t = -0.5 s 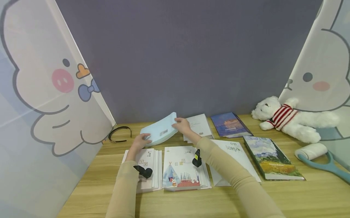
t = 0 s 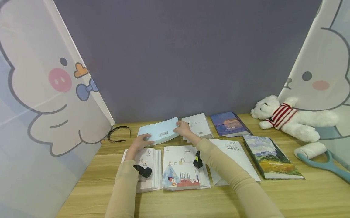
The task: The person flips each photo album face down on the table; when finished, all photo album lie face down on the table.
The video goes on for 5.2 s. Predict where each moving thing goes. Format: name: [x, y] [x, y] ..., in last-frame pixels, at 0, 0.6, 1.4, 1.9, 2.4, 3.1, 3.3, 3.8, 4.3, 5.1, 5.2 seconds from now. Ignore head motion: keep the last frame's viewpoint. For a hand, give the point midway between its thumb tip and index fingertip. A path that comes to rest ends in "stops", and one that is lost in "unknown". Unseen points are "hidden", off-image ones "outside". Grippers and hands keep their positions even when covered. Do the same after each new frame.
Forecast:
left hand: [150, 141] [148, 140] [146, 140] [148, 136] [159, 131] [197, 132] [211, 134] [241, 142] [251, 161] [257, 162] [260, 161]
right hand: [174, 128] [171, 138] [170, 137] [170, 131] [178, 121] [216, 125] [226, 129] [247, 140] [257, 154] [259, 157] [261, 159]

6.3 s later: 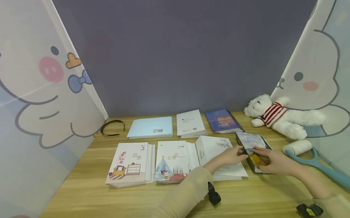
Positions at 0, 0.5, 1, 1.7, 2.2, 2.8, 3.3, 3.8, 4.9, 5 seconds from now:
landscape painting photo album: [258, 152] [256, 150] [253, 147] [252, 145] [253, 143] [256, 145] [261, 145] [263, 147] [262, 150] [262, 150]
left hand: [250, 153] [248, 149] [244, 146] [246, 142] [249, 140] [253, 146] [257, 159] [256, 161] [256, 165] [256, 165]
right hand: [257, 161] [259, 155] [255, 152] [258, 143] [265, 140] [265, 140] [273, 140] [287, 144] [284, 152] [284, 152]

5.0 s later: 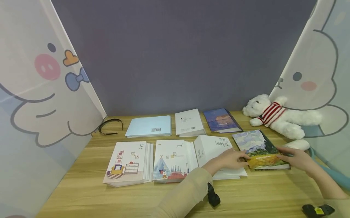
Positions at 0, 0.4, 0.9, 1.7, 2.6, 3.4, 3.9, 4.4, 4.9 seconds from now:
thick white photo album with lettering: [220, 156] [220, 156] [220, 156] [220, 156] [221, 157] [219, 153] [218, 151] [221, 149] [228, 148]
left hand: [254, 165] [254, 161] [242, 151] [202, 146] [208, 150] [203, 140] [205, 138] [210, 137] [220, 143]
right hand: [282, 152] [280, 150] [263, 141] [227, 153] [222, 158] [220, 148] [219, 144] [226, 138] [232, 135]

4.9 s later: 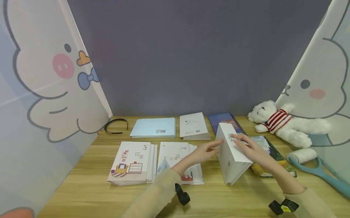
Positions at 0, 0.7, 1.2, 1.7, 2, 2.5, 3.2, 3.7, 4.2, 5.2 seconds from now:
thick white photo album with lettering: [232, 153] [231, 156] [224, 157] [224, 160] [226, 158] stops
left hand: [224, 147] [218, 154] [210, 155] [211, 157] [214, 159] [215, 161] [209, 152] [187, 146] [165, 144] [161, 153]
right hand: [236, 140] [241, 144] [238, 154] [238, 157] [240, 154] [239, 153] [235, 146] [208, 146] [188, 153] [186, 162]

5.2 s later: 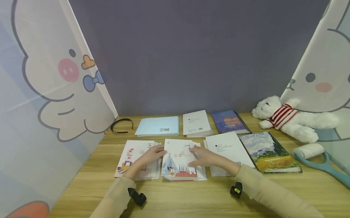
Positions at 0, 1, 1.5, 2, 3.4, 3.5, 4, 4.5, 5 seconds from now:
photo album with teepee illustration: [181, 159] [173, 155] [171, 155] [168, 152] [169, 148] [169, 148] [171, 148] [174, 148] [183, 150]
left hand: [165, 151] [159, 139] [156, 137] [155, 133] [163, 133] [163, 132] [163, 133] [167, 137] [174, 143]
right hand: [189, 159] [178, 156] [170, 154] [166, 153] [175, 138] [176, 138] [176, 137] [177, 138] [184, 140]

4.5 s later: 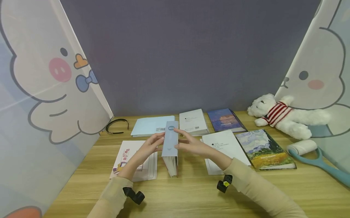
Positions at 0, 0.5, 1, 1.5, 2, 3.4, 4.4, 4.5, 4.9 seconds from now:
photo album with teepee illustration: [171, 148] [180, 149] [179, 154] stops
left hand: [163, 137] [171, 143] [167, 150] [165, 151] [166, 150] [160, 145] [122, 143] [120, 143] [119, 150]
right hand: [174, 138] [180, 140] [185, 145] [189, 147] [188, 155] [182, 147] [144, 153] [142, 155] [141, 163]

